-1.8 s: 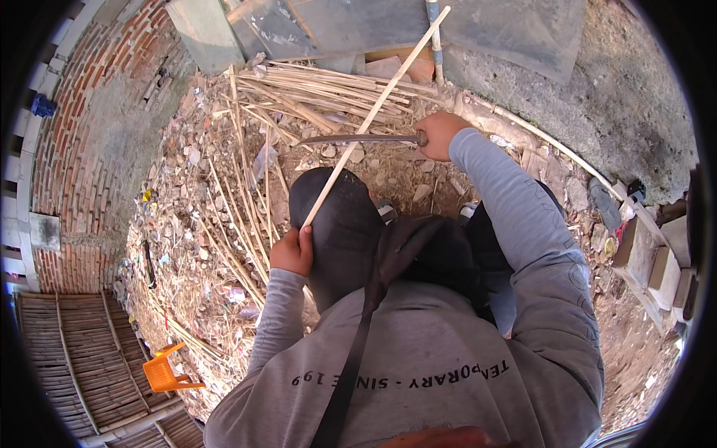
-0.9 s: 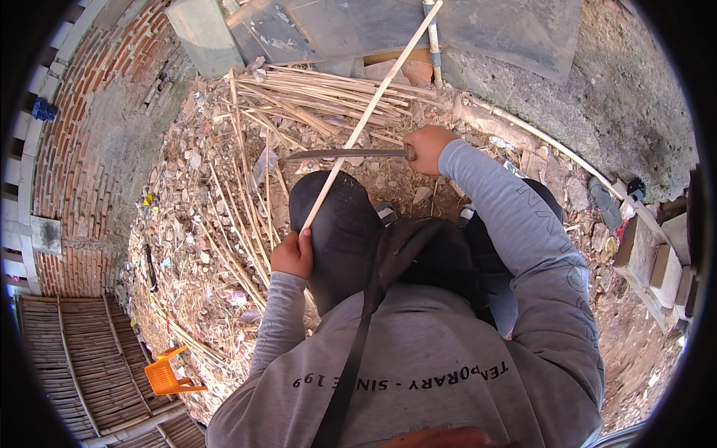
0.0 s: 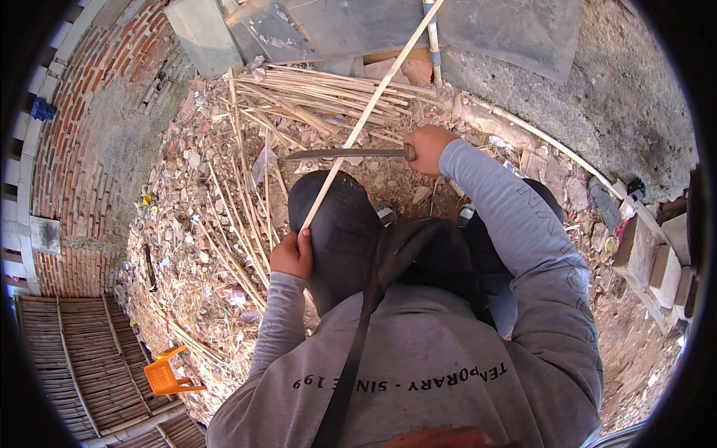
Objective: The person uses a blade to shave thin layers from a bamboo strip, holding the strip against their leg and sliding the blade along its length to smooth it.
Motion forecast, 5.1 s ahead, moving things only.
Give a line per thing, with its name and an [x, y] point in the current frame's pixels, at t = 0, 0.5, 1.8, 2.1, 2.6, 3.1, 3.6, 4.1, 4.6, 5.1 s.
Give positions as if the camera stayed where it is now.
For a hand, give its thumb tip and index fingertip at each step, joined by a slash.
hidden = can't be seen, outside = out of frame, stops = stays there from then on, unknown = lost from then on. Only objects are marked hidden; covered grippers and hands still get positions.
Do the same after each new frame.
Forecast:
thin bamboo strip: [348, 143] [349, 144] hidden [347, 145] [346, 146] [346, 145] [349, 148] [357, 179] [351, 190] [350, 189]
long machete-like knife: [356, 152] [357, 153] [355, 152] [355, 153] [354, 153] [355, 152] [360, 147] [361, 148] [369, 140] [371, 134]
right hand: [410, 165]/[415, 153] [410, 165]/[415, 153] [411, 169]/[412, 158] [408, 171]/[412, 159] [407, 173]/[413, 160] [409, 170]/[413, 157] [415, 156]/[417, 144] [420, 166]/[419, 152] [427, 156]/[427, 147] [428, 154]/[428, 143]

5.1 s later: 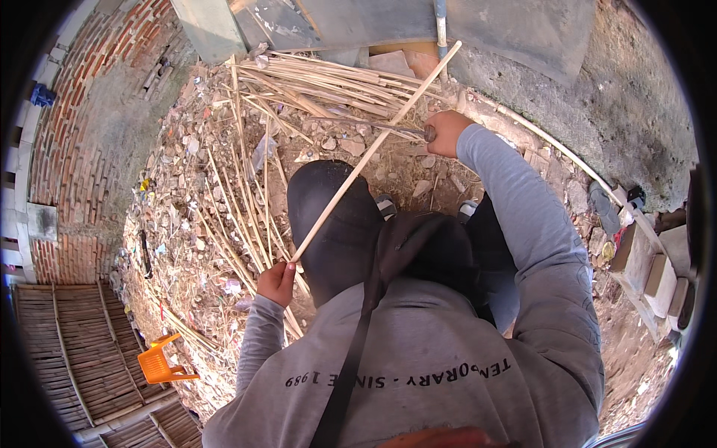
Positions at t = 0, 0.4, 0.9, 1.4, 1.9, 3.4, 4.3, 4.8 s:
thin bamboo strip: [351, 179] [349, 178] [355, 175] [347, 170] [342, 166] [338, 179] [340, 182] [344, 181]
long machete-like knife: [374, 124] [375, 121] [356, 160] [352, 162] [352, 170] [366, 120] [382, 115] [399, 96]
left hand: [293, 261]/[290, 274] [291, 263]/[287, 277] [294, 254]/[285, 261] [300, 248]/[293, 256] [296, 248]/[296, 255] [295, 267]/[292, 268] [290, 266]/[284, 267] [285, 268]/[279, 267]
right hand: [431, 146]/[431, 136] [434, 140]/[435, 130] [417, 163]/[416, 149] [407, 165]/[413, 152] [407, 167]/[414, 155] [420, 147]/[423, 134] [430, 138]/[431, 126] [436, 122]/[442, 114]

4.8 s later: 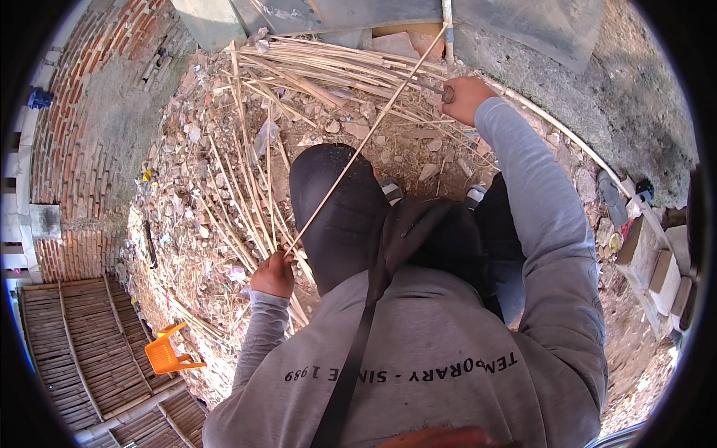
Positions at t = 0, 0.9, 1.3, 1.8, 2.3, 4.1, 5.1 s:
thin bamboo strip: [348, 166] [358, 164] [360, 155] [359, 154] [354, 150] [353, 176] [358, 180]
long machete-like knife: [403, 78] [366, 130] [365, 116] [363, 112] [349, 131] [401, 50] [393, 50]
left hand: [289, 257]/[283, 256] [296, 245]/[293, 248] [296, 246]/[298, 253] stops
right hand: [443, 105]/[449, 96] [420, 139]/[423, 123] [424, 132]/[425, 118] [423, 129]/[427, 119] [411, 142]/[414, 129] [407, 120]/[404, 112] [401, 123]/[396, 115]

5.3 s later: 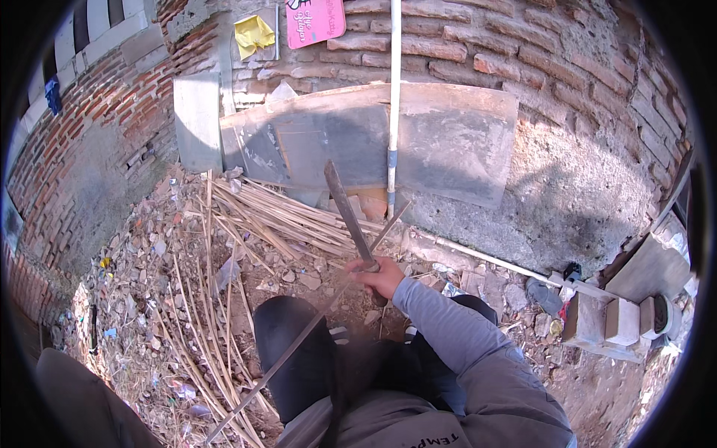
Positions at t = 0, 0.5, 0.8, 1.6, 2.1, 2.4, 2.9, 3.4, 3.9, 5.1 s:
thin bamboo strip: [317, 318] [312, 311] [321, 311] [314, 315] [312, 309] [311, 310] [302, 298] [313, 312] [312, 312] [301, 306]
long machete-like knife: [348, 218] [325, 217] [327, 231] [304, 286] [310, 289] [301, 298] [300, 298] [325, 258] [334, 247] [316, 269]
right hand: [351, 275]/[347, 268] [343, 275]/[343, 266] [355, 279]/[354, 266] [348, 294]/[341, 280] [354, 295]/[359, 283] [349, 302]/[349, 291] [347, 303]/[349, 292] [361, 280]/[365, 271] [364, 273]/[371, 264] [357, 287]/[357, 270]

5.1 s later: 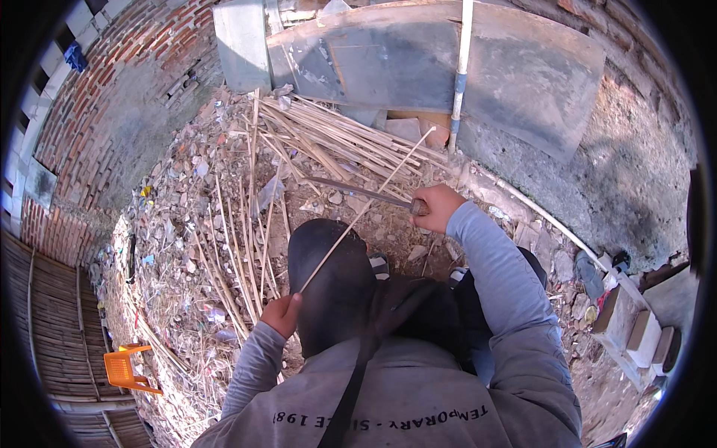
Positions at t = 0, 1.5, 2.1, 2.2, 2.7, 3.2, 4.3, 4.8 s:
long machete-like knife: [367, 194] [341, 204] [388, 163] [395, 164] [351, 197] [351, 205] [356, 199] [345, 211]
left hand: [299, 294]/[296, 309] [295, 296]/[291, 310] [284, 303]/[281, 317] [279, 305]/[276, 318] [281, 304]/[282, 320] [283, 307]/[284, 320] [295, 293]/[292, 302] [295, 285]/[294, 303]
right hand: [410, 220]/[414, 201] [401, 218]/[403, 207] [432, 197]/[435, 188] [434, 187]/[438, 178] [407, 213]/[408, 201] [410, 215]/[411, 202] [410, 216]/[413, 204] [399, 226]/[400, 217]

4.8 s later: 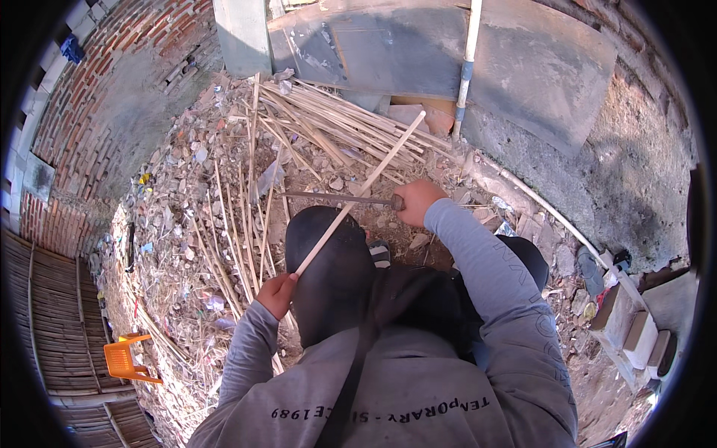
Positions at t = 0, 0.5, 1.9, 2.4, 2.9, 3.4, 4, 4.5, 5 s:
long machete-like knife: [345, 198] [335, 199] [348, 191] [336, 214] [360, 196] [351, 192] [373, 164] [343, 195] [346, 194]
left hand: [293, 275]/[293, 293] [292, 278]/[293, 296] [298, 283]/[293, 298] [300, 285]/[291, 297] [307, 280]/[296, 291] stops
right hand: [401, 214]/[402, 205] [396, 212]/[398, 202] [407, 205]/[407, 194] [397, 217]/[397, 205] [408, 211]/[406, 205] [405, 208]/[405, 202] [423, 188]/[424, 181] [399, 210]/[399, 202] [402, 206]/[403, 200]

